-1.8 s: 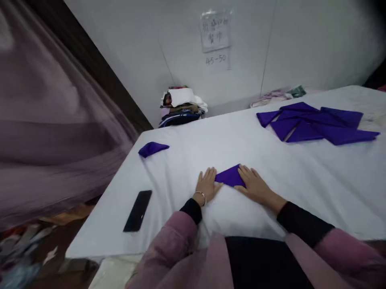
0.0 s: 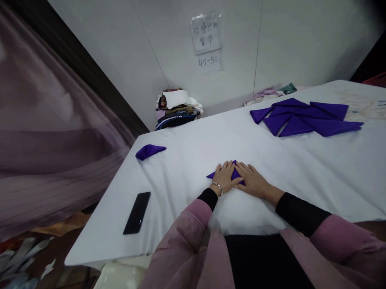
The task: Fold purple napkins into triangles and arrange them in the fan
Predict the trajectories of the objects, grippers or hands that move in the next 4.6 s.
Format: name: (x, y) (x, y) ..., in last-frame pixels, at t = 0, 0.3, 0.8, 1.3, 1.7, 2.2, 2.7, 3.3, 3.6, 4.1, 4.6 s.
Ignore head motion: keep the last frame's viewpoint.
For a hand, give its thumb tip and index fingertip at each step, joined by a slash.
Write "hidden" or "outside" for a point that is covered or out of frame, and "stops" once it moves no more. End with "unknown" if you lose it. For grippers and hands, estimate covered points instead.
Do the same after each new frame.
purple cloth napkin: (234, 174) (234, 174) (234, 174) (238, 175) (237, 174) (239, 178) (238, 181) (238, 167) (252, 157) (257, 160) (251, 166)
right hand: (235, 185)/(233, 165) (248, 193)/(245, 172) (270, 186)/(264, 184) (257, 186)/(260, 191) (254, 185)/(258, 188) (261, 188)/(259, 188) (265, 183)/(262, 181) (262, 167)/(256, 161) (278, 157)/(272, 152) (278, 171)/(272, 162) (274, 180)/(267, 175)

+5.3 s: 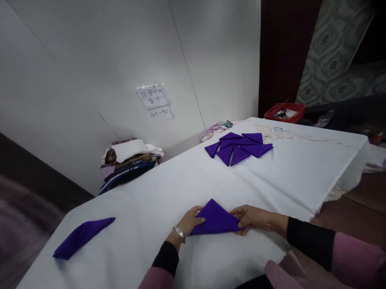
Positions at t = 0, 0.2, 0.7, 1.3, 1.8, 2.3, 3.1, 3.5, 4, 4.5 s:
purple cloth napkin: (214, 220) (214, 215) (216, 209) (246, 174) (256, 166) (258, 169) (254, 177) (248, 168) stops
left hand: (207, 221)/(205, 212) (208, 216)/(207, 207) (212, 216)/(203, 201) (237, 180)/(231, 167) (245, 162)/(250, 152) (251, 173)/(251, 180) unknown
right hand: (241, 231)/(229, 222) (240, 223)/(232, 219) (236, 200)/(233, 196) (267, 174)/(265, 170) (265, 181)/(265, 176) (252, 184)/(253, 181) (251, 167)/(253, 167) (250, 161)/(253, 163) (251, 159)/(252, 161) (250, 159)/(252, 157)

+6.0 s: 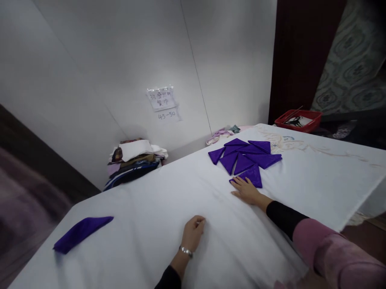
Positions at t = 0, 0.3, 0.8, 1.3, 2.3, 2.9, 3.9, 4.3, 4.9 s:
purple cloth napkin: (81, 232) (81, 232) (81, 232) (81, 232) (87, 234) (178, 250) (193, 239) (196, 240) (183, 247)
left hand: (206, 220)/(206, 223) (183, 249)/(183, 251) (134, 275)/(136, 268) (110, 262)/(106, 259) (97, 229)/(100, 229) (180, 227)/(180, 229) (201, 273)/(201, 259) (191, 276)/(194, 271) (146, 243)/(153, 257)
right hand: (232, 192)/(230, 182) (233, 189)/(232, 180) (228, 195)/(227, 185) (183, 265)/(179, 243) (191, 244)/(184, 226) (178, 273)/(176, 231) (214, 243)/(214, 238) (216, 232)/(226, 241) (193, 236)/(189, 220)

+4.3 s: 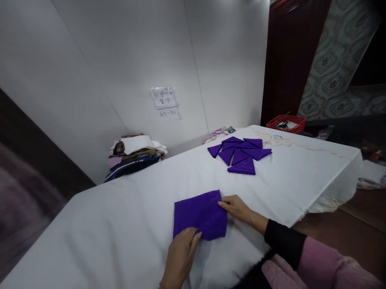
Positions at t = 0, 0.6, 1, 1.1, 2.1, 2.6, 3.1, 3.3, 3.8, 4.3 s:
purple cloth napkin: (199, 216) (184, 226) (188, 232) (187, 234) (197, 239) (197, 239) (197, 241) (198, 233) (195, 239) (182, 226)
left hand: (199, 234)/(201, 234) (162, 209)/(166, 222) (164, 237)/(161, 229) (163, 238)/(160, 231) (201, 236)/(198, 244) (197, 229)/(194, 230) (207, 234)/(204, 228) (213, 240)/(210, 243) (193, 229)/(191, 241) (143, 217)/(146, 226)
right hand: (218, 203)/(226, 210) (201, 203)/(196, 194) (208, 227)/(201, 221) (208, 227)/(202, 222) (199, 227)/(210, 241) (205, 229)/(215, 239) (206, 233)/(217, 236) (204, 234)/(216, 239) (209, 223)/(218, 233) (220, 180)/(224, 185)

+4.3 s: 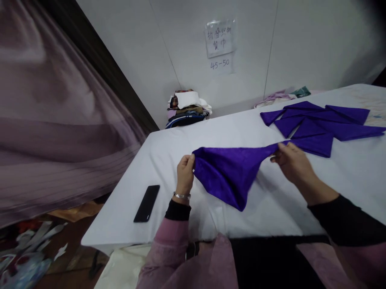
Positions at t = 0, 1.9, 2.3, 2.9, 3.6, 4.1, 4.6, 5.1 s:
purple cloth napkin: (232, 172) (226, 102) (223, 131) (242, 182) (237, 159) (233, 159) stops
left hand: (194, 156)/(195, 163) (135, 93)/(132, 95) (158, 151)/(157, 146) (188, 205)/(191, 203) (188, 159)/(190, 162) (189, 158)/(190, 160) (188, 159)/(190, 161) (191, 168)/(188, 163)

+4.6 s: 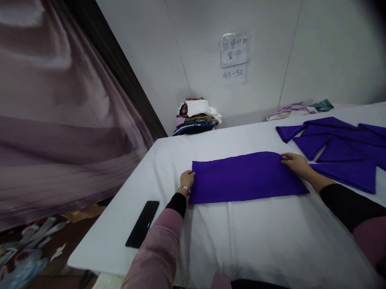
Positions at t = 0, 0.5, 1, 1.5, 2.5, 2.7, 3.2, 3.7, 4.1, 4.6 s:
purple cloth napkin: (244, 178) (243, 179) (243, 181) (252, 197) (245, 198) (248, 200) (248, 196) (248, 196) (247, 197) (244, 197)
left hand: (194, 173)/(195, 175) (196, 186)/(193, 178) (195, 193)/(202, 188) (181, 171)/(190, 170) (191, 214)/(198, 204) (212, 207)/(213, 195) (225, 208)/(223, 192) unknown
right hand: (281, 161)/(279, 157) (289, 180)/(283, 172) (297, 181)/(284, 178) (325, 153)/(309, 147) (307, 219)/(286, 201) (262, 211)/(252, 194) (295, 194)/(289, 185) (268, 206)/(263, 189) (269, 206)/(263, 191) (231, 194)/(229, 178)

